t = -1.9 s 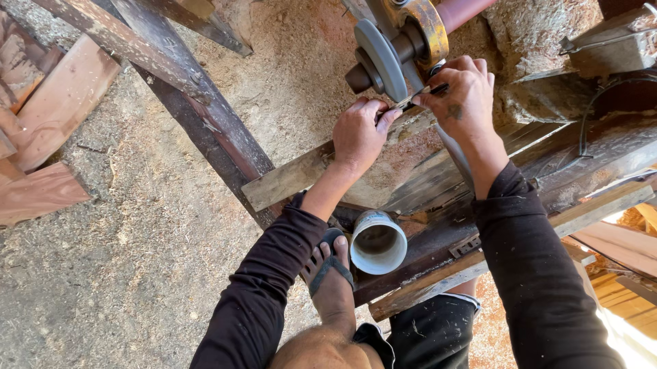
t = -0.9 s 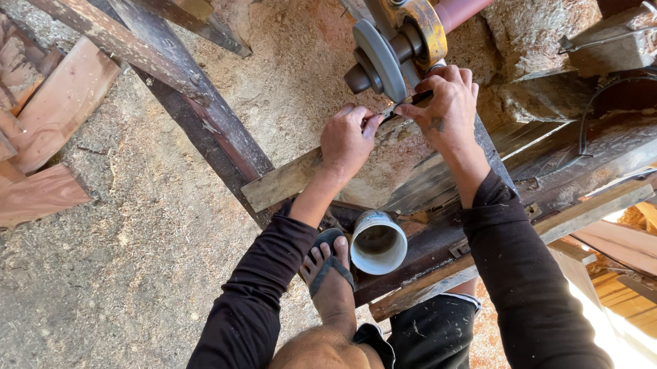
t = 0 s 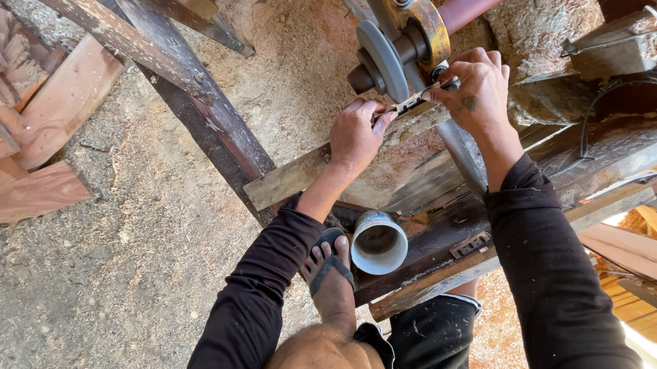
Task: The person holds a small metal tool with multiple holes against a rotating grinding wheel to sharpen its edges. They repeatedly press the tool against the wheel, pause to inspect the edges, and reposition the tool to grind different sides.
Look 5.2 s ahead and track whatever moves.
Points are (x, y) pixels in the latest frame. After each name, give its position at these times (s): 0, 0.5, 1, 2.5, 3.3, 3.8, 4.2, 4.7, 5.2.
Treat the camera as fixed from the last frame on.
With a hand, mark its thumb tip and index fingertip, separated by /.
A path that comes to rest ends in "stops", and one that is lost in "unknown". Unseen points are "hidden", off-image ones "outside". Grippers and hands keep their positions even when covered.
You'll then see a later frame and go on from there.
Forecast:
small metal blade with holes: (410, 103) (407, 105) (401, 107) (472, 231) (479, 240) (479, 242) (477, 245) (486, 246) (484, 249)
left hand: (397, 115)/(383, 113) (399, 111)/(390, 110) (386, 116)/(376, 118) (474, 245)/(472, 225) (501, 275)/(493, 244) (501, 283)/(494, 248) (500, 284)/(491, 250) (478, 263)/(476, 240) (473, 261)/(471, 241)
right hand: (422, 97)/(442, 80) (415, 104)/(433, 86) (428, 136)/(440, 124) (484, 238)/(483, 226) (475, 235)/(469, 219) (478, 235)/(469, 219) (477, 235)/(470, 219) (506, 252)/(504, 237) (505, 257)/(505, 243)

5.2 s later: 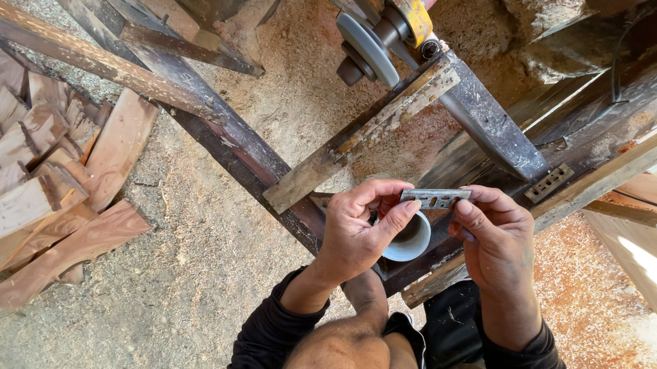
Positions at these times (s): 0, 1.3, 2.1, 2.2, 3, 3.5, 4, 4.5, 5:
small metal blade with holes: (435, 198) hidden hidden (517, 278) (422, 174) (404, 169) (393, 205) (388, 193) (382, 180)

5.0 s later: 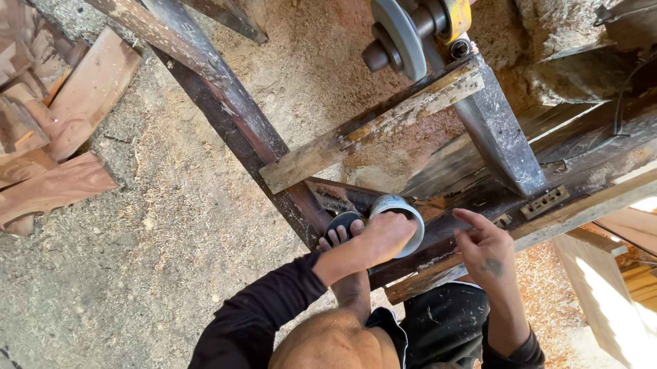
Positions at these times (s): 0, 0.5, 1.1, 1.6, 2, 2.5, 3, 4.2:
small metal blade with holes: (423, 178) (422, 162) (401, 85) (415, 72) (415, 71) (421, 68) (423, 65) (416, 75)
left hand: (403, 236)/(406, 233) (407, 156)/(404, 152) (385, 90)/(381, 93) (401, 80)/(395, 79) (405, 76)/(395, 78) (404, 82)/(393, 77) (413, 76)/(403, 75) (405, 83)/(395, 86)
right hand: (456, 228)/(456, 209) (436, 174)/(434, 169) (447, 82)/(456, 69) (436, 74)/(447, 53) (419, 72)/(437, 53) (432, 62)/(452, 40) (431, 64)/(450, 44) (425, 78)/(443, 49)

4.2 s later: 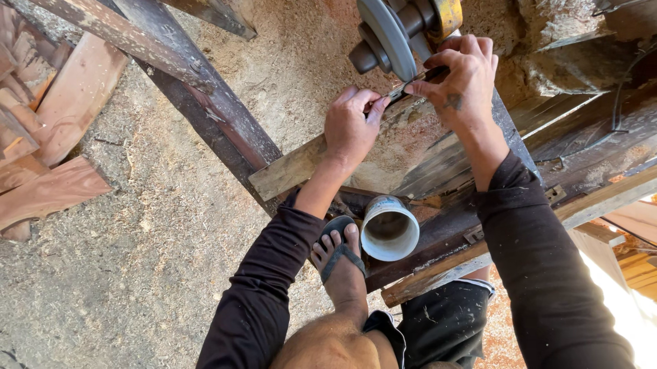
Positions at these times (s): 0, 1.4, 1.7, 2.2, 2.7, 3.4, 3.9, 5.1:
small metal blade with holes: (400, 91) (404, 87) (397, 95) (397, 94) (405, 86) (417, 79) (409, 85) (411, 86)
right hand: (409, 94)/(428, 63) (413, 92)/(429, 65) (404, 98)/(427, 69) (404, 96)/(426, 65) (418, 84)/(437, 61) (432, 72)/(452, 52) (420, 88)/(439, 63) (420, 89)/(439, 66)

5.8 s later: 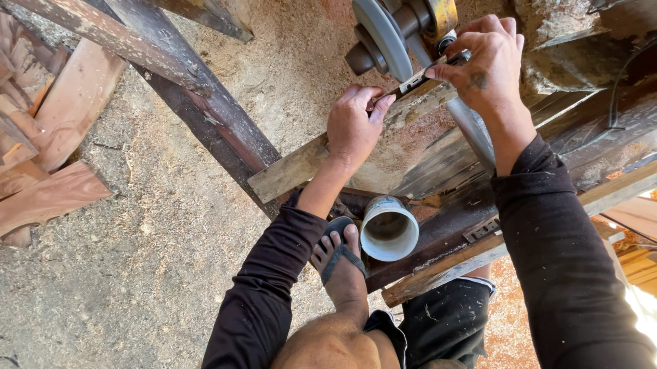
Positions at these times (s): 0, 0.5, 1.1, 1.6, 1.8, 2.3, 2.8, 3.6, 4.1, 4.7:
small metal blade with holes: (415, 80) (406, 88) (393, 98) (405, 93) (412, 86) (418, 80) (408, 87) (397, 97) (409, 85) (423, 78)
left hand: (393, 100)/(381, 96) (396, 97)/(384, 98) (381, 109)/(372, 112) (395, 100)/(385, 103) (399, 99)/(387, 93) (397, 100)/(385, 97) (399, 96)/(388, 99) (385, 107)/(374, 112) (402, 97)/(385, 94) (390, 101)/(378, 103)
right hand: (428, 74)/(448, 53) (415, 92)/(434, 65) (398, 100)/(427, 62) (412, 94)/(431, 68) (422, 89)/(440, 63) (431, 75)/(451, 52) (414, 89)/(433, 65) (406, 108)/(429, 73) (417, 88)/(439, 62) (434, 73)/(457, 48)

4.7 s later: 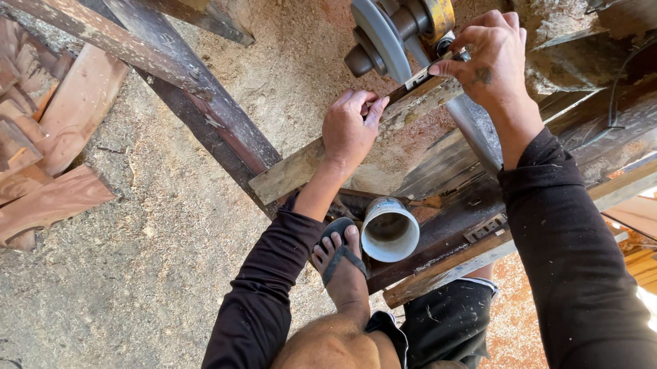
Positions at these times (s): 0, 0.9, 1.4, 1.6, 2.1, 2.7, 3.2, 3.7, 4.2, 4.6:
small metal blade with holes: (419, 78) (413, 84) (394, 94) (390, 97) (394, 94) (413, 81) (419, 78) (404, 86) (394, 97) (396, 97)
right hand: (430, 73)/(452, 48) (423, 79)/(447, 56) (398, 102)/(427, 64) (396, 108)/(426, 67) (403, 102)/(423, 68) (423, 75)/(445, 49) (428, 71)/(451, 45) (409, 91)/(430, 63) (403, 105)/(428, 69) (407, 106)/(428, 71)

